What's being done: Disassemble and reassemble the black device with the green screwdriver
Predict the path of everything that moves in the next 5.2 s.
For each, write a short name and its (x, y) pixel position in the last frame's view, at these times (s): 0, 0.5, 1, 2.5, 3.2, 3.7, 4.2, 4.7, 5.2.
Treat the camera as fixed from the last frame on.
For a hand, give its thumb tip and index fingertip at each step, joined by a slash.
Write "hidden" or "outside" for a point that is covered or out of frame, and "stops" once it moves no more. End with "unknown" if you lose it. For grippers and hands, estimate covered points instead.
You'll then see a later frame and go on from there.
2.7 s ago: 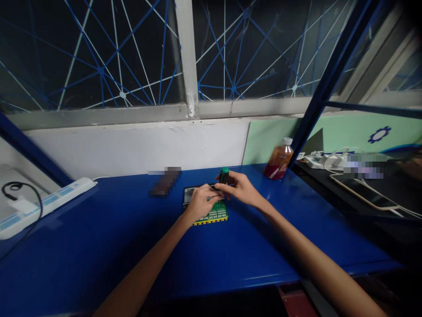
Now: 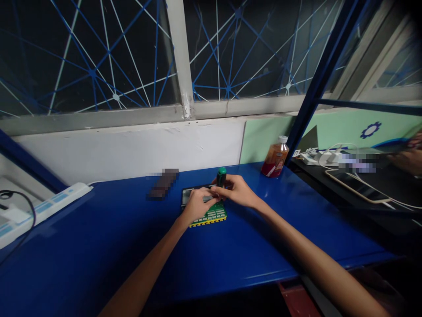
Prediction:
green and black screwdriver: (221, 179) (218, 179) hidden (226, 179) (226, 177) (230, 175) (245, 163) (239, 179) (235, 184)
left hand: (220, 197)/(222, 198) (218, 198)/(223, 198) (218, 199)/(223, 199) (219, 199)/(225, 201) (215, 202)/(221, 200) (217, 202)/(221, 200) (221, 200)/(225, 200) (242, 202)/(240, 205) (208, 203)/(208, 203)

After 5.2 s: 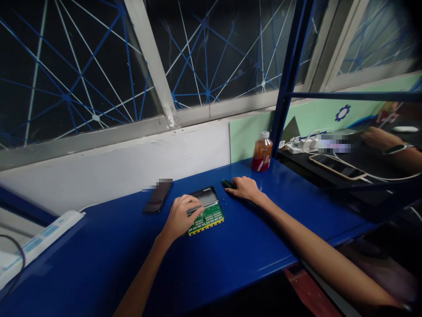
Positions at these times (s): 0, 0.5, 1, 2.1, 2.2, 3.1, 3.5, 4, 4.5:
green and black screwdriver: (229, 184) (229, 185) (214, 175) (203, 194) (203, 194) (197, 195) (201, 197) stops
left hand: (204, 208)/(204, 208) (206, 229)/(200, 215) (208, 231)/(203, 215) (204, 216)/(207, 217) stops
right hand: (226, 189)/(235, 187) (228, 190)/(234, 186) (213, 186)/(216, 183) (200, 207)/(202, 203) (200, 206)/(202, 203) (195, 207)/(200, 205) (196, 212)/(192, 195) (198, 213)/(195, 200) (196, 211)/(197, 205)

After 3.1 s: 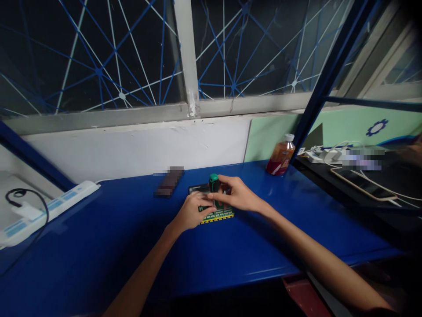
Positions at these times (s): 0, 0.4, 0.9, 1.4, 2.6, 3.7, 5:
right hand: (211, 196)/(216, 195) (211, 201)/(208, 184) (213, 203)/(210, 190) (211, 201)/(210, 196) (210, 200)/(210, 195) (211, 199)/(210, 194) (213, 192)/(213, 188)

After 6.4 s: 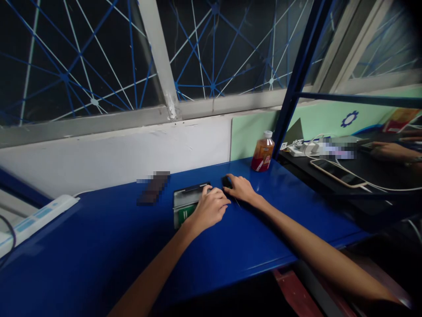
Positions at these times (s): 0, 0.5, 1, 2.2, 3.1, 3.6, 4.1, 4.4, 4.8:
green and black screwdriver: (227, 183) (228, 182) (209, 167) (178, 183) (180, 187) (176, 188) (176, 187) (179, 183) (180, 185)
left hand: (227, 204)/(232, 205) (192, 202)/(193, 199) (181, 202)/(183, 200) (182, 205)/(185, 204) (183, 205)/(185, 206) (183, 205)/(184, 207) (183, 204)/(183, 207) (183, 204)/(187, 204) (184, 204)/(186, 204)
right hand: (225, 186)/(226, 177) (225, 187)/(226, 175) (206, 173)/(208, 170) (174, 194)/(181, 191) (172, 202)/(181, 197) (171, 202)/(181, 199) (172, 200)/(177, 198) (174, 195)/(176, 194) (173, 197)/(176, 193)

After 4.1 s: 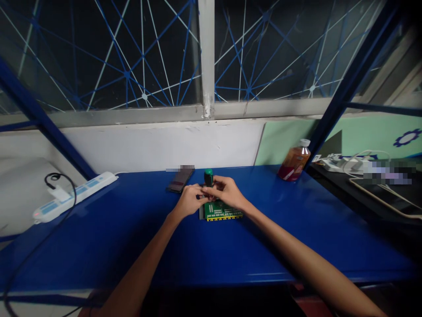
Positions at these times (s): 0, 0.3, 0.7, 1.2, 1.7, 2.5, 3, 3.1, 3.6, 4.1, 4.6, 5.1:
green and black screwdriver: (209, 180) (212, 176) (212, 178) (212, 178) (211, 177) (214, 178) (212, 177) (211, 177) (212, 177) (212, 177) (214, 176) (220, 170)
right hand: (205, 191)/(208, 190) (207, 186)/(207, 186) (206, 189)/(206, 186) (206, 188)/(207, 186) (207, 188)/(210, 189) (208, 187)/(208, 186) (208, 185)/(210, 187) (207, 185)/(210, 187) (207, 186)/(209, 188) (207, 186)/(208, 188) (208, 185)/(209, 185) (213, 178)/(213, 180)

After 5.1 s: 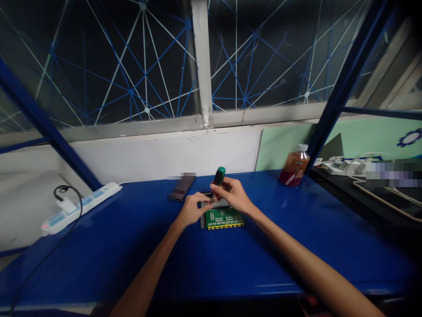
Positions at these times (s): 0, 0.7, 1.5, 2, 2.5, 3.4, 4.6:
green and black screwdriver: (219, 178) (259, 191) (252, 192) (254, 192) (253, 194) (253, 194) hidden
green circuit board with yellow ports: (224, 217) (224, 217) (224, 217) (224, 217) (224, 217) (225, 216) (226, 195)
left hand: (213, 205)/(214, 204) (259, 213)/(260, 213) (220, 216)/(218, 207) (222, 232)/(221, 209) (223, 233)/(221, 209) (218, 231)/(216, 210) (213, 207)/(210, 188)
right hand: (212, 187)/(213, 188) (259, 195)/(267, 198) (251, 196)/(260, 200) (252, 198)/(262, 200) (255, 194)/(265, 193) (241, 228)/(239, 210) (240, 205)/(239, 187)

